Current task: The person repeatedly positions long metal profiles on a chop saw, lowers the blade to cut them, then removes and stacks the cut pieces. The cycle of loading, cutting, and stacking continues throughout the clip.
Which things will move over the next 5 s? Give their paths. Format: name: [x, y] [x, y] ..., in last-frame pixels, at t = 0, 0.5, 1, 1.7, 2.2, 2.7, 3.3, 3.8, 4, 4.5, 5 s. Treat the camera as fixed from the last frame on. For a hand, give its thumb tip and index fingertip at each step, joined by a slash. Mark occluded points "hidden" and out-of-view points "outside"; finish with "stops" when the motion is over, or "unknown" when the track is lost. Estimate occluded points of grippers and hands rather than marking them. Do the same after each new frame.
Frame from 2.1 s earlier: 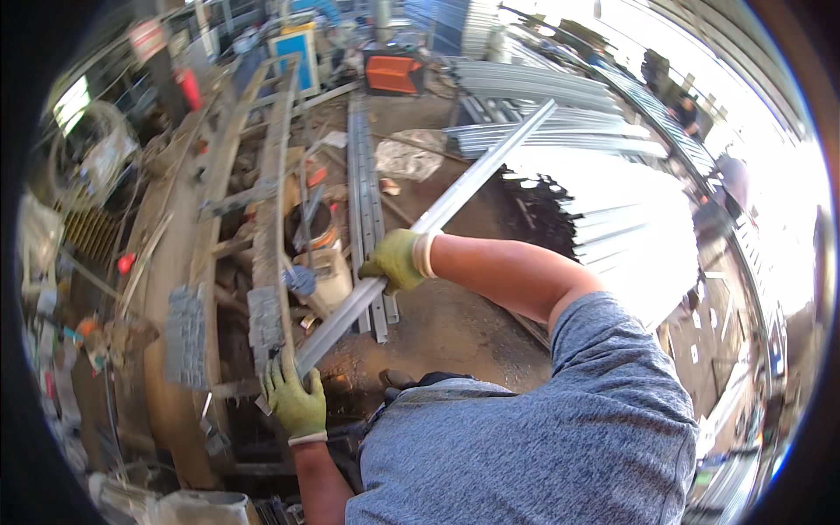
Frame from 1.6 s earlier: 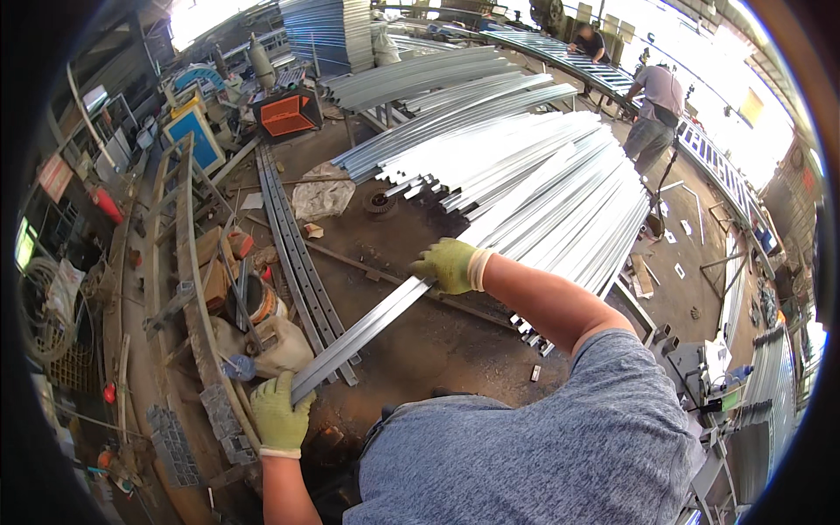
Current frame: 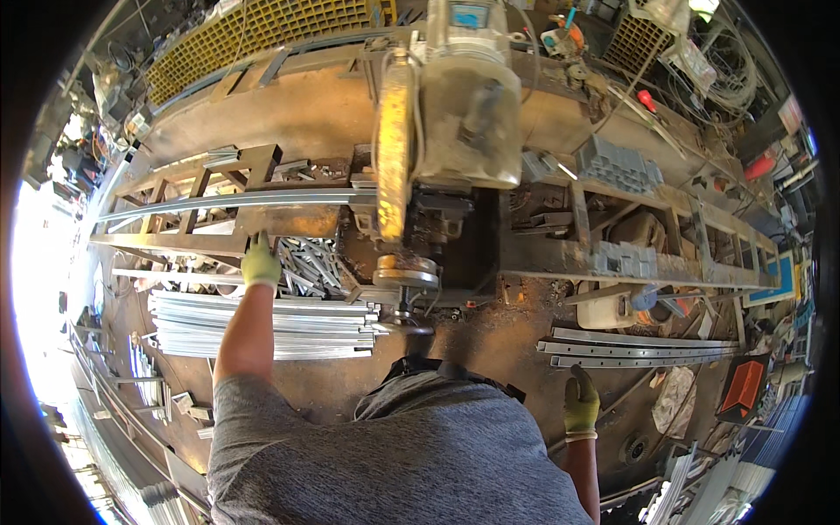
long galvanized square tube: [230, 201] [262, 201] [264, 206] [422, 185] [442, 202] [478, 202] [507, 206] [455, 203] [447, 209] [389, 200] [389, 200]
left hand: [271, 251]/[262, 227] [288, 198]/[290, 196] [278, 211]/[283, 196] [466, 285]/[472, 266] [522, 222]/[522, 203] [591, 229]/[592, 209] [625, 235]/[626, 218] [585, 230]/[595, 206] [577, 230]/[580, 213] [488, 298]/[483, 287] [355, 314]/[363, 314]
right hand: [573, 381]/[574, 369] [547, 390]/[547, 384] [540, 362]/[540, 353] [553, 367]/[552, 364] [596, 374]/[594, 372] [587, 369]/[583, 369] [585, 377]/[581, 378] [584, 369]/[579, 370] [583, 371]/[578, 372] [590, 324]/[585, 321] [561, 291]/[556, 271]

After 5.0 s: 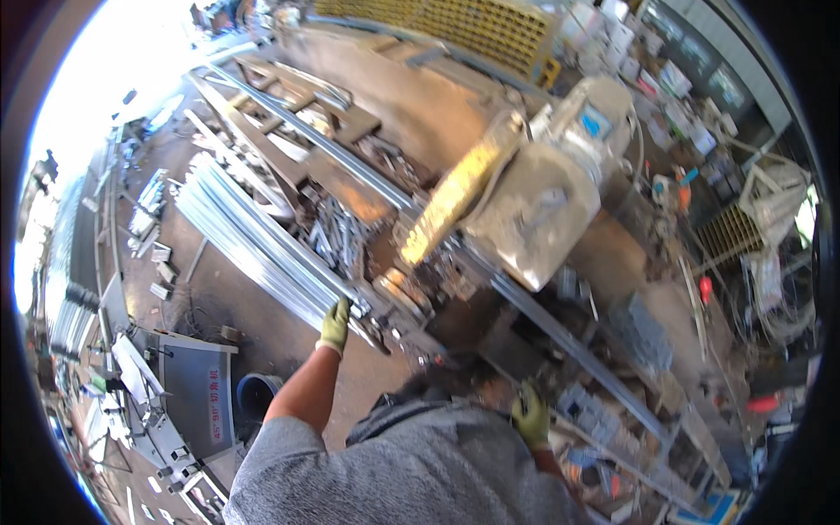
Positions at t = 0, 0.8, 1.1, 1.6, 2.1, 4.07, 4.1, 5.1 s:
left hand: [343, 297]/[350, 303] [396, 331]/[392, 316] [396, 329]/[393, 314] [394, 325]/[394, 308] [390, 309]/[377, 307] [381, 304]/[377, 301] stops

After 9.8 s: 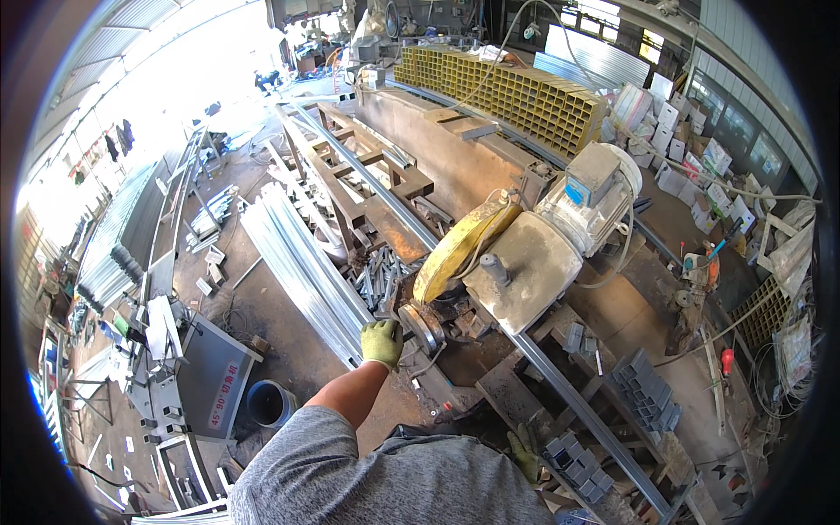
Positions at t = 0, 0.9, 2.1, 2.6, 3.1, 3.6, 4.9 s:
left hand: [399, 327]/[396, 326] [396, 326]/[394, 325] [395, 328]/[393, 327] [394, 322]/[391, 319] [396, 323]/[392, 315] [398, 335]/[398, 324] [479, 372]/[493, 357]
right hand: [504, 450]/[509, 432] [507, 448]/[505, 433] [504, 448]/[507, 432] [501, 446]/[506, 430] [500, 443]/[507, 430] [501, 442]/[511, 429] [583, 441]/[598, 425]

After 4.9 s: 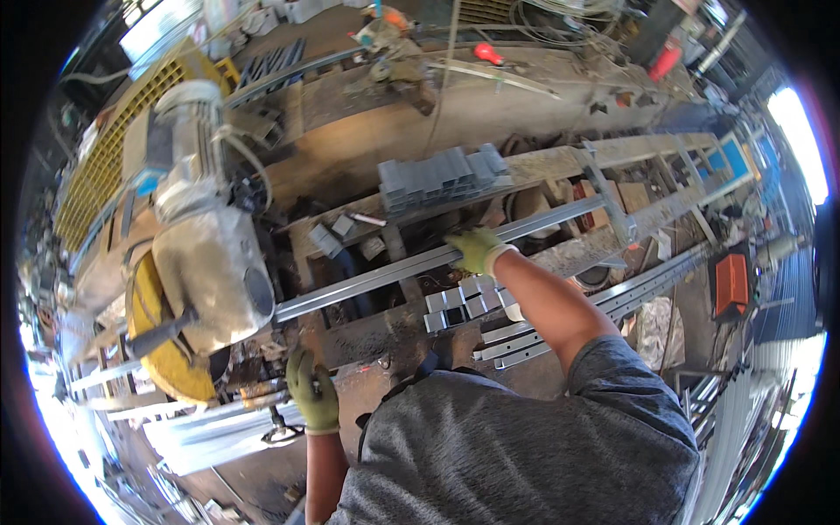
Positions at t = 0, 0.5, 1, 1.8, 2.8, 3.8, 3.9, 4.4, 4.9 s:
long galvanized square tube: [108, 374] [108, 374] [108, 374] [108, 374] [108, 374] [108, 374] [108, 374] [140, 368] [149, 362]
short galvanized square tube: [446, 255] [452, 249] [558, 222] outside outside hidden hidden hidden hidden
left hand: [318, 369]/[306, 351] [336, 302]/[325, 281] [431, 275]/[420, 244] [461, 369]/[495, 355] outside [192, 400]/[176, 388] [183, 378]/[167, 361] [193, 348]/[190, 334] [184, 339]/[184, 328]
right hand: [455, 266]/[448, 239] [455, 261]/[445, 243] [573, 235]/[562, 216] outside outside [416, 456]/[410, 444] [400, 450]/[392, 438] [404, 445]/[402, 432] [393, 430]/[392, 417]

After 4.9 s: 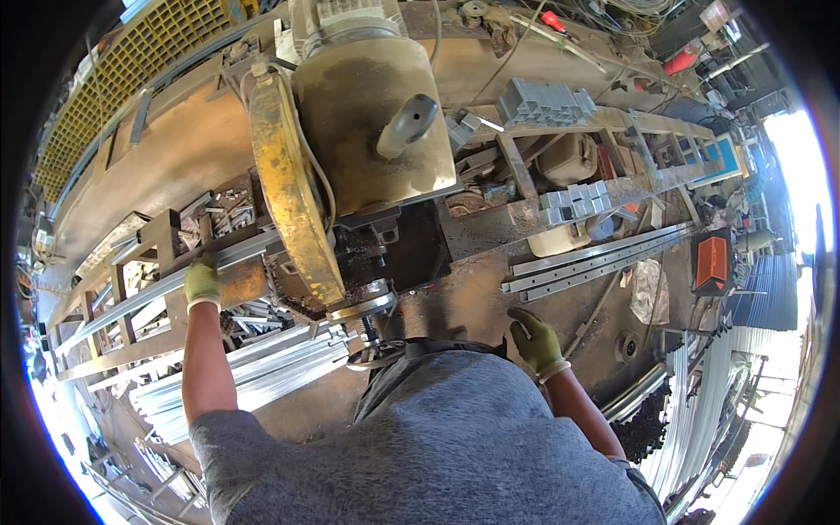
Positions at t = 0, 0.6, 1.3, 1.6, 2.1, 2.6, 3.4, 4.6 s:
long galvanized square tube: [177, 280] [217, 259] [422, 192] [464, 179] [449, 184] [560, 158] [545, 159] [293, 231]
left hand: [217, 255]/[216, 242] [406, 333]/[404, 319] [505, 185]/[497, 169] [541, 178]/[536, 152] [505, 188]/[507, 164] [579, 172]/[577, 150] [562, 177]/[557, 150] [322, 349]/[337, 338]
right hand: [514, 325]/[511, 311] [545, 282]/[539, 272] [604, 263]/[604, 253] [639, 190]/[640, 182] [622, 149]/[621, 143] [627, 176]/[629, 168] [625, 174]/[627, 165] [477, 184]/[466, 164]

